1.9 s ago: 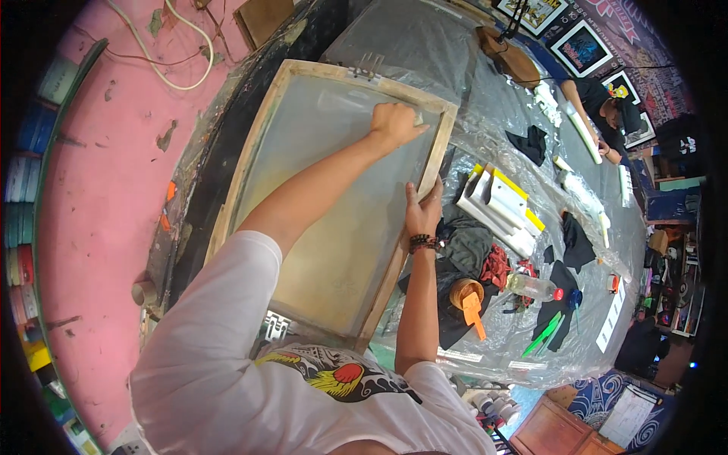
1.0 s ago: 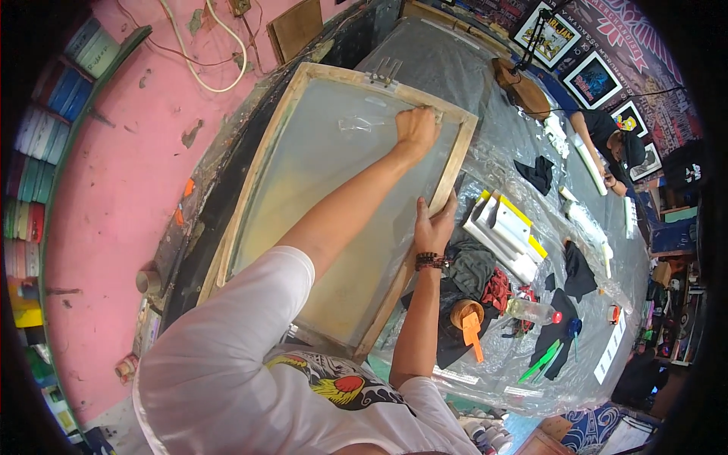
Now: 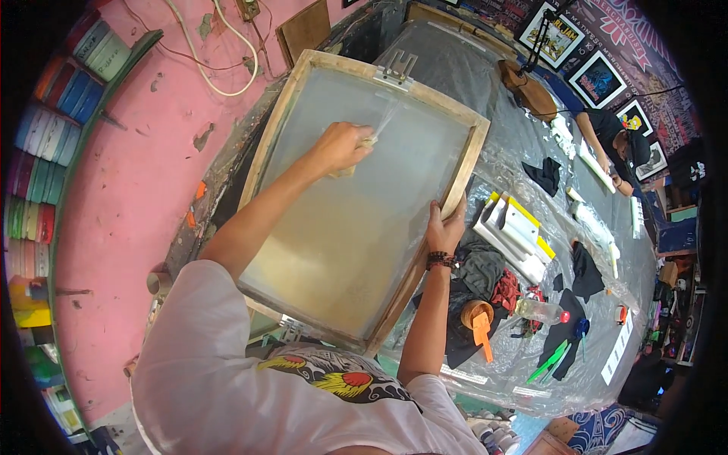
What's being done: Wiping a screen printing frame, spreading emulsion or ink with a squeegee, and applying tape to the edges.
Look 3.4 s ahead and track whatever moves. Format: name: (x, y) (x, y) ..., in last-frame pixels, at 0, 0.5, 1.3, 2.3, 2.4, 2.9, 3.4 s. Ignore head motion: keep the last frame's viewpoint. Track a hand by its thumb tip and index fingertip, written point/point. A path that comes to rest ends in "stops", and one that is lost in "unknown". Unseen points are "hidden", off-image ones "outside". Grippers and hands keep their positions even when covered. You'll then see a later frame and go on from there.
wooden screen printing frame: (359, 202) (355, 198) (354, 209) (349, 229) (346, 232) (343, 237) (275, 304)
crumpled strip of tape: (355, 154) (316, 171) (195, 260) (162, 340) (163, 345) (161, 335) (199, 334)
left hand: (369, 147)/(366, 139) (323, 174)/(323, 164) (194, 253)/(196, 252) (134, 316)/(126, 298) (137, 320)/(125, 304) (119, 324)/(134, 310) (154, 315)/(157, 301)
right hand: (436, 203)/(462, 191) (436, 201)/(463, 189) (450, 220)/(472, 206) (432, 210)/(450, 200) (427, 209)/(447, 200) (410, 194)/(437, 183) (212, 321)/(196, 310)

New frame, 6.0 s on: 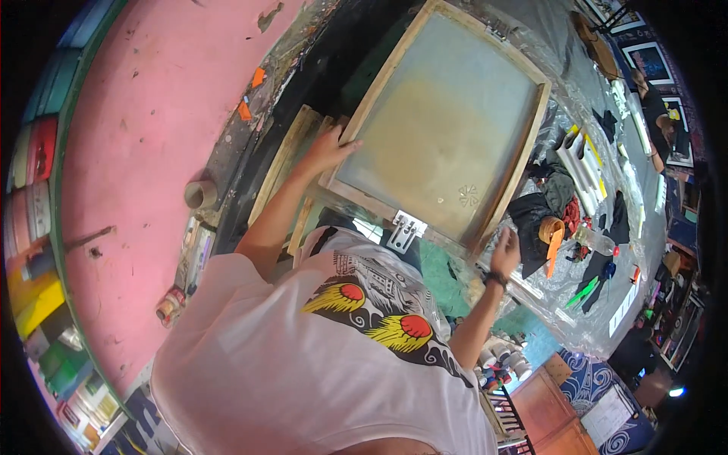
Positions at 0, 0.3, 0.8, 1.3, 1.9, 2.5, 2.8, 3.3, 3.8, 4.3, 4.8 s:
wooden screen printing frame: (446, 123) (444, 120) (452, 92) (410, 48) (412, 16) (444, 14) (454, 20) (457, 22) (414, 47) (378, 63) (378, 79)
left hand: (361, 145)/(345, 130) (376, 112)/(350, 109) (364, 81)/(337, 70) (281, 78)/(258, 63) (259, 110)/(239, 95) (267, 115)/(243, 96) (269, 116)/(245, 94) (268, 116)/(246, 92) (282, 74)/(268, 52) (278, 67)/(266, 48) (287, 74)/(277, 54)
right hand: (505, 230)/(509, 228) (491, 196)/(498, 207) (511, 181)/(514, 189) (456, 157)/(469, 166) outside unknown

